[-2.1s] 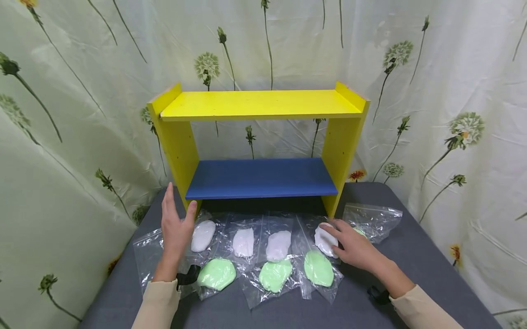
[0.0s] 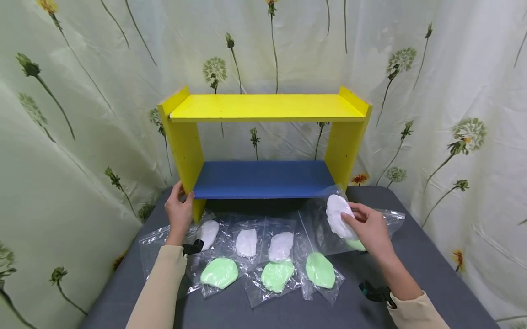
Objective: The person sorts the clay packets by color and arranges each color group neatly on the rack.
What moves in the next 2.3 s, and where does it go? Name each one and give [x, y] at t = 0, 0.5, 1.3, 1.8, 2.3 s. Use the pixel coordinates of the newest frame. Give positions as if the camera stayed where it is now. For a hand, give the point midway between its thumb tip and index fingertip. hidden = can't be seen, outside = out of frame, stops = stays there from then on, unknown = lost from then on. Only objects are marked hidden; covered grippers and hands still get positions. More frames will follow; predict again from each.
white clay in clear bag: [338, 218] [373, 189] [453, 94] [488, 33] hidden
right hand: [342, 210] [379, 180] [468, 80] [518, 5] unknown

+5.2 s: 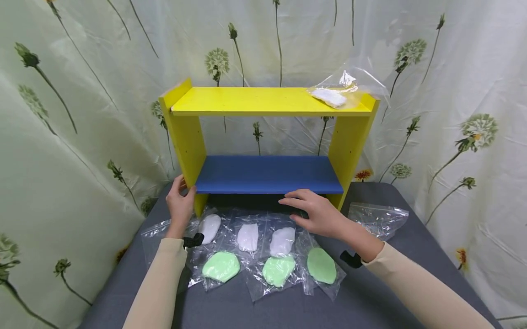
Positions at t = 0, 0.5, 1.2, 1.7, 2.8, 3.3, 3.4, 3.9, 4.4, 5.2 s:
white clay in clear bag: [248, 237] [248, 237] [248, 237] [248, 238] [254, 239] [258, 234] [260, 232] [261, 209] [257, 170] [279, 88]
right hand: [283, 212] [267, 242] [239, 252] [240, 258] [251, 246] [257, 231] [258, 228] [262, 208] [263, 169] [284, 91]

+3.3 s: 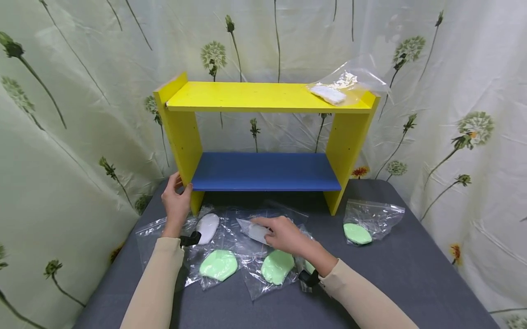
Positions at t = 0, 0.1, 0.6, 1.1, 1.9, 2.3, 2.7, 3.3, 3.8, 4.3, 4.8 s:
white clay in clear bag: [256, 232] [259, 231] [260, 208] [257, 169] [280, 83] [292, 83] [292, 87] [289, 93] stops
right hand: [256, 229] [256, 227] [261, 207] [263, 167] [285, 87] [293, 81] [294, 85] [290, 95] [318, 99] [313, 98] [308, 120]

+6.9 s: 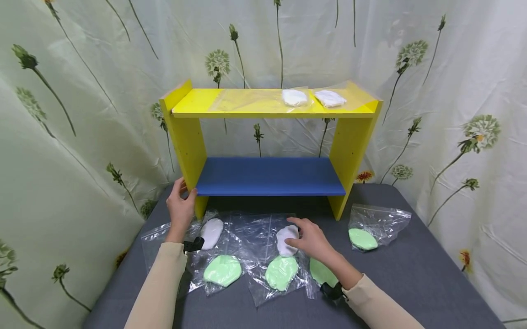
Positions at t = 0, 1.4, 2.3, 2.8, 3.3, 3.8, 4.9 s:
white clay in clear bag: [287, 240] [284, 239] [276, 222] [269, 205] [262, 189] [251, 153] [252, 71]
right hand: [284, 232] [281, 236] [276, 223] [271, 207] [263, 190] [253, 154] [256, 68]

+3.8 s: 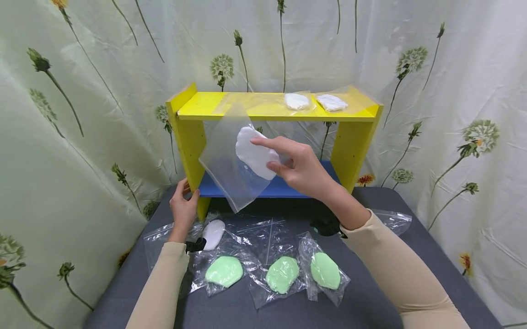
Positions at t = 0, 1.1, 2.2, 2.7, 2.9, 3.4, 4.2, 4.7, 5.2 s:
white clay in clear bag: [256, 154] [258, 75] [259, 103] stops
right hand: [258, 155] [261, 72] [257, 93] [255, 103] [257, 101] [269, 88] [343, 129] [371, 157] [360, 178]

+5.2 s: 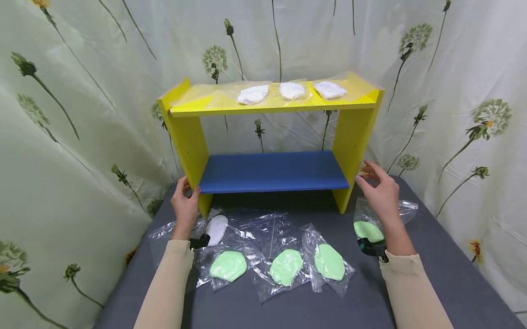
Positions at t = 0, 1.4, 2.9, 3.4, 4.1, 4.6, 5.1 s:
white clay in clear bag: [217, 229] [217, 229] [217, 228] [219, 227] [222, 227] [226, 223] [229, 216]
left hand: [191, 180] [191, 183] [212, 230] [214, 228] [215, 227] [219, 224] [221, 219]
right hand: [361, 169] [347, 179] stops

